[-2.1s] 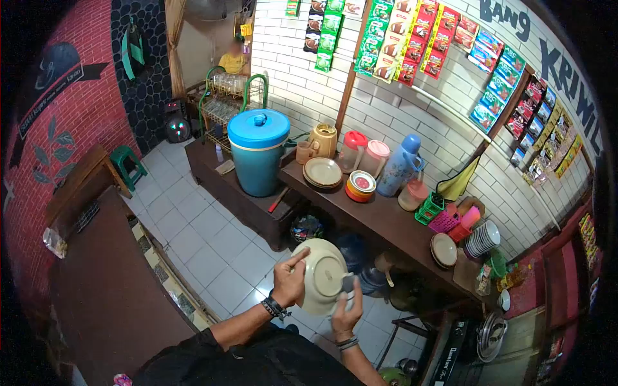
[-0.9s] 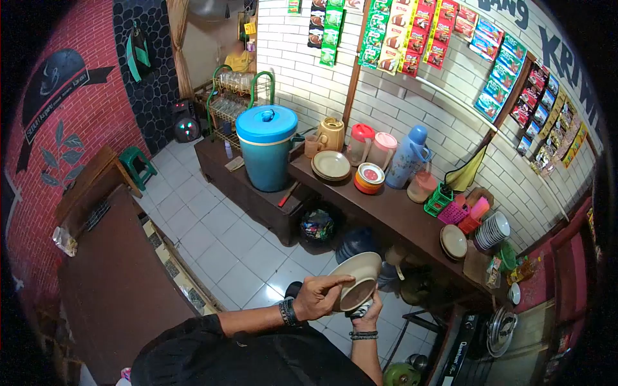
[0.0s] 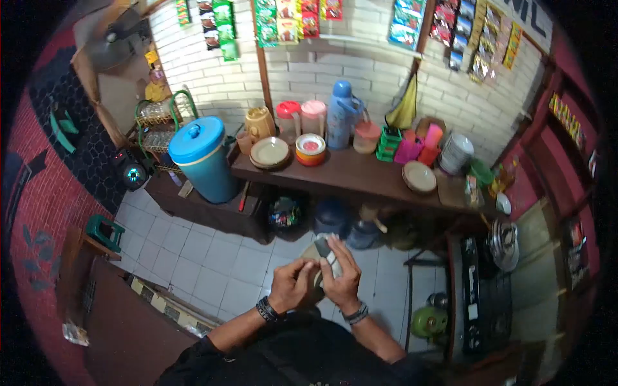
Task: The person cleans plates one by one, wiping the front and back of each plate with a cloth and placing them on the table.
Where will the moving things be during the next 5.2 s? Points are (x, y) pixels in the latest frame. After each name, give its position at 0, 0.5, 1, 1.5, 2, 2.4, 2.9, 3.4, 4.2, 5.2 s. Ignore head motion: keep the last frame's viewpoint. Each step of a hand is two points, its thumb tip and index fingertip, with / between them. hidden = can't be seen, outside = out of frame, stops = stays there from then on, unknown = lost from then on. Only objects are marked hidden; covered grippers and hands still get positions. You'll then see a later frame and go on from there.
cream plate with brown rim: (311, 270) (311, 266) (302, 280) (316, 284) (321, 288) (328, 295) (327, 298) (329, 304) (329, 297) (317, 292)
grey and white cloth: (326, 253) (334, 244) (309, 257) (352, 259) (346, 255) (342, 261) (339, 271) (329, 275) (348, 267) (359, 283)
left hand: (314, 267)/(317, 264) (296, 269)/(289, 284) (299, 274)/(289, 287) (293, 275)/(281, 287) (302, 279)/(291, 291) (314, 281)/(299, 292) (314, 286)/(298, 296) (318, 289)/(302, 299) (311, 287)/(297, 298) (309, 278)/(292, 287)
right hand: (324, 260)/(331, 241) (336, 247)/(340, 228) (314, 268)/(308, 252) (346, 258)/(343, 241) (340, 254)/(336, 241) (344, 268)/(335, 255) (343, 277)/(337, 269) (338, 278)/(330, 270) (348, 272)/(341, 264) (350, 279)/(351, 264)

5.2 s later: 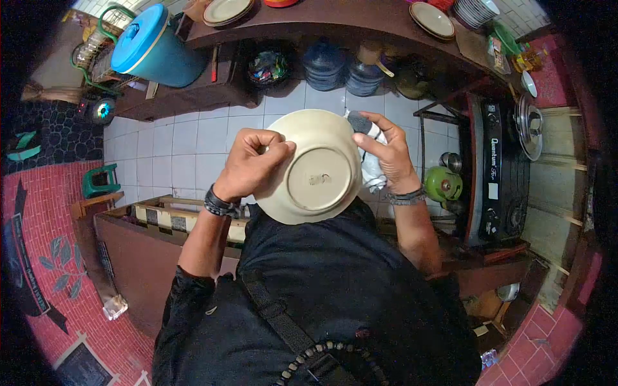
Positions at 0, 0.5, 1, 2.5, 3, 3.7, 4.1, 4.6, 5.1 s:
cream plate with brown rim: (308, 167) (306, 154) (293, 146) (297, 128) (326, 129) (317, 152) (314, 158) (334, 153) (327, 164)
grey and white cloth: (370, 145) (321, 110) (312, 116) (327, 81) (300, 126) (304, 120) (307, 119) (365, 140) (351, 117)
left hand: (292, 146)/(270, 167) (280, 122)/(291, 124) (271, 123)/(278, 115) (250, 115)/(262, 111) (259, 133)/(270, 130) (277, 135)/(287, 133) (284, 141)/(295, 140) (299, 137)/(313, 133) (325, 129)/(331, 132)
right hand: (356, 139)/(354, 116) (319, 115)/(315, 89) (313, 129)/(314, 90) (324, 95)/(332, 63) (297, 145)/(296, 114) (304, 132)/(304, 104) (315, 129)/(312, 101) (370, 118)/(362, 117) (347, 113)/(351, 92)

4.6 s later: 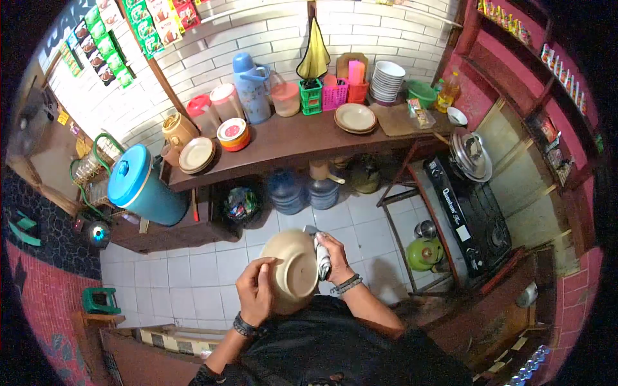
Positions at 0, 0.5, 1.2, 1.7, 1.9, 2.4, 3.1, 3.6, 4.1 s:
cream plate with brown rim: (290, 271) (288, 279) (280, 280) (257, 247) (266, 252) (286, 204) (247, 154) (275, 147) (292, 129)
grey and white cloth: (320, 253) (298, 242) (299, 255) (269, 264) (313, 247) (319, 251) (294, 146) (204, 94) hidden
left hand: (263, 266)/(272, 261) (279, 256)/(286, 257) (268, 269)/(275, 268) (217, 245)/(224, 238) (219, 245)/(227, 239) (211, 203)/(230, 199) (221, 153)/(235, 156) (254, 137)/(265, 146) (270, 121)/(279, 129)
right hand: (319, 235)/(313, 236) (294, 240)/(293, 223) (300, 246)/(295, 241) (274, 279)/(269, 262) (313, 230)/(303, 224) (304, 229)/(300, 214) (285, 140)/(289, 136) (201, 86)/(206, 81) (227, 91)/(226, 93)

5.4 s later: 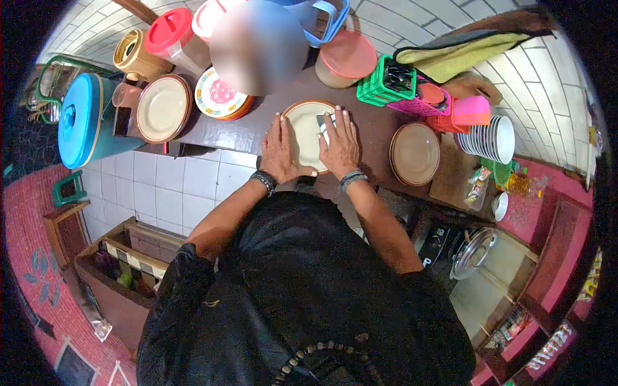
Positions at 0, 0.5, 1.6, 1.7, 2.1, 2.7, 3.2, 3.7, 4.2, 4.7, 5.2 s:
cream plate with brown rim: (309, 136) (315, 137) (386, 157) (400, 159) (408, 155) (417, 153) stops
cream plate with brown rim: (162, 108) (162, 108) (162, 108) (162, 108) (162, 108) (162, 108) (162, 108) (162, 108) (157, 118) (144, 149) (293, 139)
grey and white cloth: (326, 126) (354, 124) (351, 122) (351, 122) (351, 122) (351, 122) (351, 116) (335, 122) (338, 125) (331, 126) (357, 148)
left hand: (315, 174)/(281, 117) (311, 164)/(282, 114) (362, 153)/(367, 128) (385, 159)/(394, 132) (398, 153)/(406, 130) (392, 164)/(395, 147) (219, 144)/(214, 136) (152, 114)/(143, 114) (141, 116)/(133, 117) (124, 154)/(124, 150) (265, 129)/(260, 126)
right hand: (321, 136)/(327, 114) (349, 134)/(350, 116) (413, 167)/(430, 159) (423, 172)/(437, 164) (434, 173)/(446, 166) (437, 157)/(453, 155) (332, 124)/(355, 107) (321, 135)/(333, 115) (321, 137)/(335, 118) (326, 138)/(331, 120) (356, 148)/(361, 139)

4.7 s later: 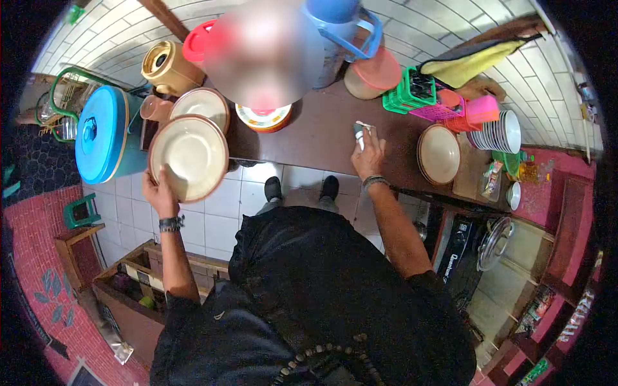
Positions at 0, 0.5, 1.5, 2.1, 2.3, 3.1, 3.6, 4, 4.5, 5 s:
cream plate with brown rim: (188, 158) (334, 148) (331, 139) (336, 137) (334, 139) (337, 136) (338, 136) (355, 132) (342, 218) (271, 272)
grey and white cloth: (361, 135) (389, 154) (341, 126) (338, 141) (334, 128) (332, 153) (384, 157) (384, 167) (369, 188) (320, 247)
left hand: (161, 165)/(159, 162) (305, 140)/(299, 137) (348, 173)/(310, 124) (345, 172)/(308, 123) (339, 175)/(298, 126) (338, 173)/(300, 125) (340, 171)/(352, 146) (341, 154)/(346, 139) (301, 204)/(280, 166) (256, 263)/(269, 255)
right hand: (360, 146)/(364, 129) (391, 153)/(393, 144) (346, 136)/(342, 118) (345, 155)/(339, 132) (337, 141)/(333, 119) (342, 162)/(331, 146) (385, 160)/(392, 147) (393, 164)/(390, 154) (381, 193)/(377, 177) (320, 266)/(328, 238)

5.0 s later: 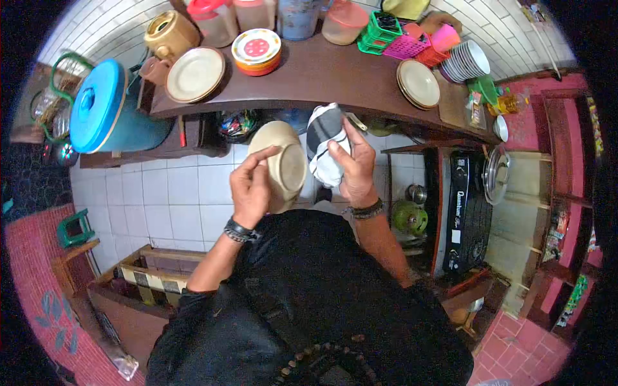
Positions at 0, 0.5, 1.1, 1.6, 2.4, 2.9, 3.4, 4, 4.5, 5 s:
cream plate with brown rim: (278, 166) (340, 220) (365, 252) (332, 266) (317, 282) (357, 296) (344, 250) (348, 278) (357, 302) (360, 300)
grey and white cloth: (326, 144) (356, 191) (381, 216) (323, 255) (337, 241) (371, 244) (358, 296) (386, 272) (381, 292) (383, 276)
left hand: (261, 162)/(274, 152) (330, 222)/(336, 208) (352, 261)/(359, 255) (319, 276)/(327, 270) (298, 298)/(309, 293) (352, 287)/(357, 269) (300, 266)/(302, 243) (314, 289)/(321, 273) (344, 305)/(350, 296) (349, 302)/(354, 295)
right hand: (331, 142)/(333, 118) (358, 197)/(360, 174) (381, 216)/(382, 195) (326, 263)/(327, 246) (344, 229)/(329, 222) (373, 244)/(363, 235) (357, 298)/(367, 293) (378, 278)/(392, 266) (377, 297)/(383, 287) (380, 283)/(387, 270)

